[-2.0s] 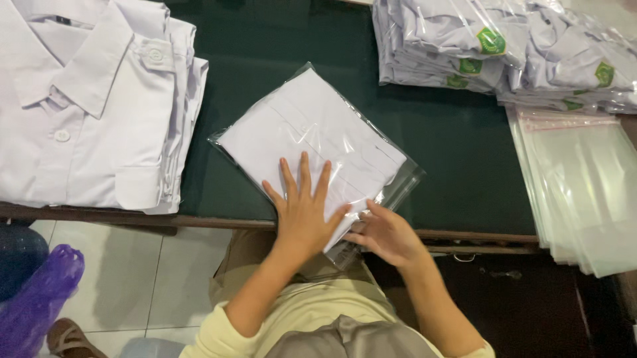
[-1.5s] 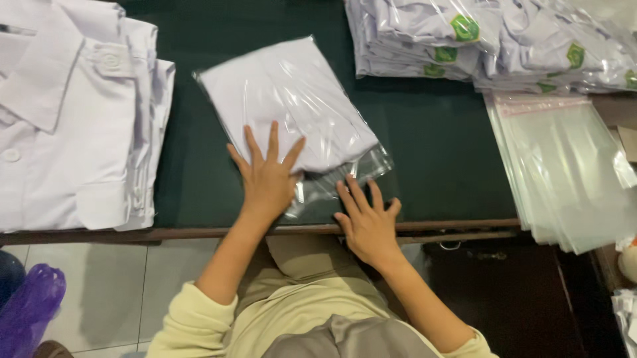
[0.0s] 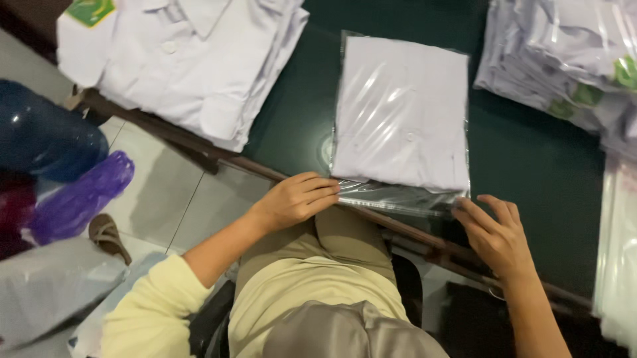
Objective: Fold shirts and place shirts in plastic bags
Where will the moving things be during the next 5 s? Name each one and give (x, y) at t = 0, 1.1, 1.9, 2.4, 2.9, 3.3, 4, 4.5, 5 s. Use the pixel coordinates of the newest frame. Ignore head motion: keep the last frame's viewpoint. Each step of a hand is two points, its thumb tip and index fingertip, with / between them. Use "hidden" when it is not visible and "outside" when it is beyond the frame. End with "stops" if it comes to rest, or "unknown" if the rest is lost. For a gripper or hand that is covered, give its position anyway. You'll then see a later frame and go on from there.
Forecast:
white shirt packed in clear bag: (402, 117) (407, 126) (405, 121) (410, 128) (404, 168) (438, 206) outside (610, 9) (607, 18)
left hand: (330, 202)/(337, 203) (348, 175)/(361, 152) (418, 192)/(430, 163) (360, 167)/(373, 142) (317, 216)/(359, 179) (333, 245)/(372, 192) (356, 171)/(365, 147) stops
right hand: (472, 219)/(457, 217) (454, 211)/(456, 206) (393, 226)/(414, 184) (422, 220)/(444, 183) (436, 255)/(440, 230) (505, 292)/(492, 261) outside outside outside

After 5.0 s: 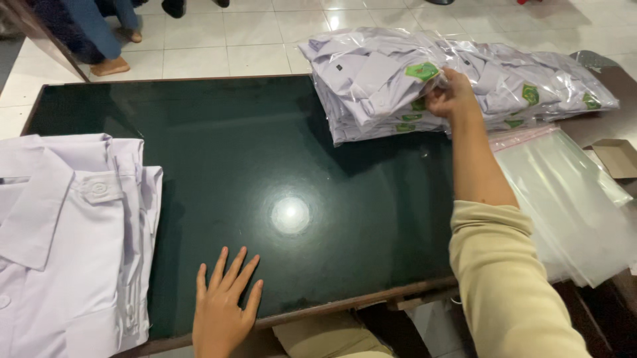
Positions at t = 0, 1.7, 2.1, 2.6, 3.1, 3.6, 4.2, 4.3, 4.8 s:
folded white shirt with green badge: (55, 249) hidden (67, 232) (56, 236) (207, 261) (317, 223) (311, 223) stops
right hand: (438, 72)/(435, 78) (393, 196)/(406, 212) (393, 195)/(406, 212) (392, 198)/(404, 214) (317, 220)/(295, 229) (353, 203)/(349, 190) (342, 181)/(348, 173) (341, 180)/(347, 170) (340, 171)/(338, 170)

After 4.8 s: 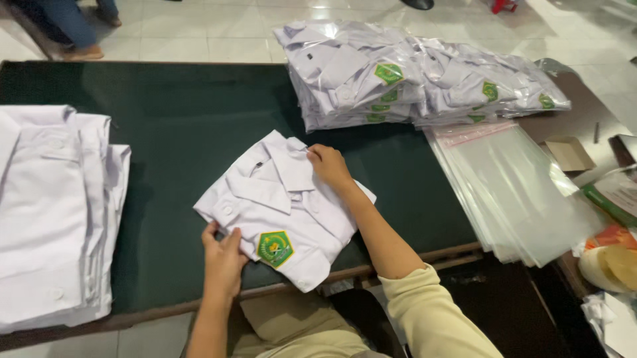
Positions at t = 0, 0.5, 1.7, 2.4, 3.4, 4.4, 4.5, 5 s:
left hand: (238, 234)/(225, 225) (260, 249)/(267, 242) (214, 220)/(211, 227) (241, 253)/(232, 253) (263, 266)/(263, 268) (249, 223)/(233, 195) (247, 223)/(234, 194) (238, 231)/(221, 203)
right hand: (310, 158)/(309, 157) (307, 158)/(307, 159) (240, 256)/(244, 219) (256, 252)/(247, 239) (255, 244)/(250, 241) (291, 235)/(299, 188) (298, 239)/(305, 192) (428, 193)/(430, 188)

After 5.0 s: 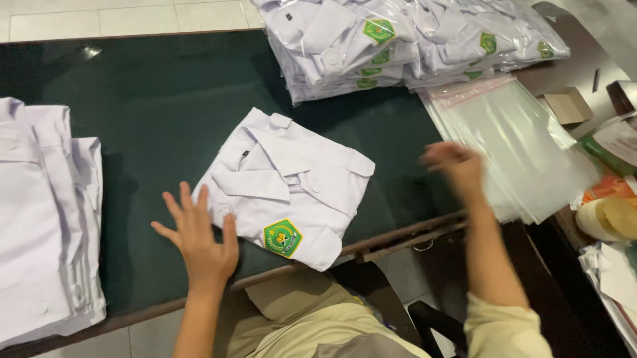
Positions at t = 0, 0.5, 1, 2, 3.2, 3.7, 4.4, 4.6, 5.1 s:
folded white shirt with green badge: (285, 189) (285, 189) (285, 189) (285, 189) (285, 189) (281, 190) (354, 182) (354, 182) (366, 184)
clear plastic bag: (508, 147) (509, 144) (506, 145) (302, 208) (239, 183) (132, 178) (171, 186) (201, 174) (214, 172)
left hand: (228, 221)/(205, 193) (207, 219)/(203, 206) (203, 221)/(204, 209) (246, 268)/(257, 270) (233, 273)/(239, 269) (136, 263)/(122, 258) (212, 253)/(207, 249) (222, 259)/(216, 245) (310, 250)/(311, 237)
right hand: (426, 160)/(427, 154) (498, 159)/(505, 161) (518, 154)/(508, 152) (324, 232)/(338, 226) (349, 139)/(348, 129) (289, 178)/(315, 129) (373, 169)/(385, 160) (373, 169)/(390, 156) (384, 173)/(398, 158)

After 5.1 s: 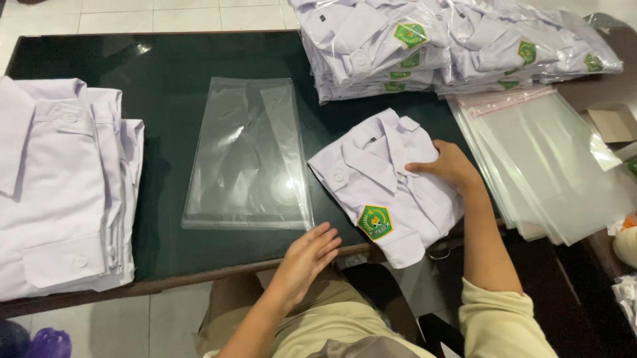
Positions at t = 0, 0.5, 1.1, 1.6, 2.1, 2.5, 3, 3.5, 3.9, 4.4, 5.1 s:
folded white shirt with green badge: (388, 185) (389, 187) (383, 184) (380, 193) (394, 191) (407, 195) (410, 199) (400, 198) (419, 194) (419, 196) (392, 236)
clear plastic bag: (249, 154) (249, 154) (249, 154) (249, 154) (249, 154) (235, 178) (243, 204) (239, 198) (238, 202) (243, 178) (238, 178)
left hand: (327, 241)/(328, 230) (380, 200)/(357, 196) (369, 201)/(346, 185) (364, 195)/(347, 183) (353, 216)/(349, 188) (267, 278)/(252, 231) (282, 273)/(289, 244) (296, 258)/(303, 229) (305, 257)/(312, 231) (315, 240)/(321, 215) (304, 201)/(312, 179)
right hand: (407, 175)/(423, 162) (397, 187)/(419, 160) (376, 202)/(387, 175) (349, 238)/(377, 185) (386, 219)/(409, 172) (405, 216)/(416, 171) (411, 216)/(414, 183) (384, 222)/(414, 176) (414, 204)/(412, 194) (416, 204)/(420, 193) (401, 245)/(391, 229)

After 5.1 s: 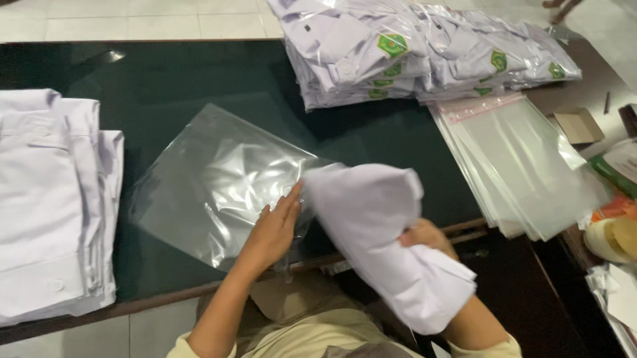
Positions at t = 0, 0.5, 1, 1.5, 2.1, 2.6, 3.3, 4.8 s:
folded white shirt with green badge: (384, 241) (357, 241) (357, 240) (347, 231) (340, 214) (367, 229) (331, 186) (316, 198)
clear plastic bag: (229, 189) (229, 196) (229, 198) (248, 179) (327, 189) (379, 208) (355, 195) (321, 201)
left hand: (297, 210)/(304, 187) (278, 192)/(287, 172) (284, 201)/(299, 172) (352, 234)/(367, 203) (419, 306)/(452, 302) (333, 249)/(298, 204) (324, 276)/(326, 255) (334, 272)/(323, 261)
right hand: (393, 250)/(382, 234) (358, 237)/(344, 245) (357, 258)/(351, 243) (355, 257)/(351, 235) (347, 243)/(346, 220) (370, 233)/(368, 229) (332, 202)/(332, 178) (305, 240)/(286, 220)

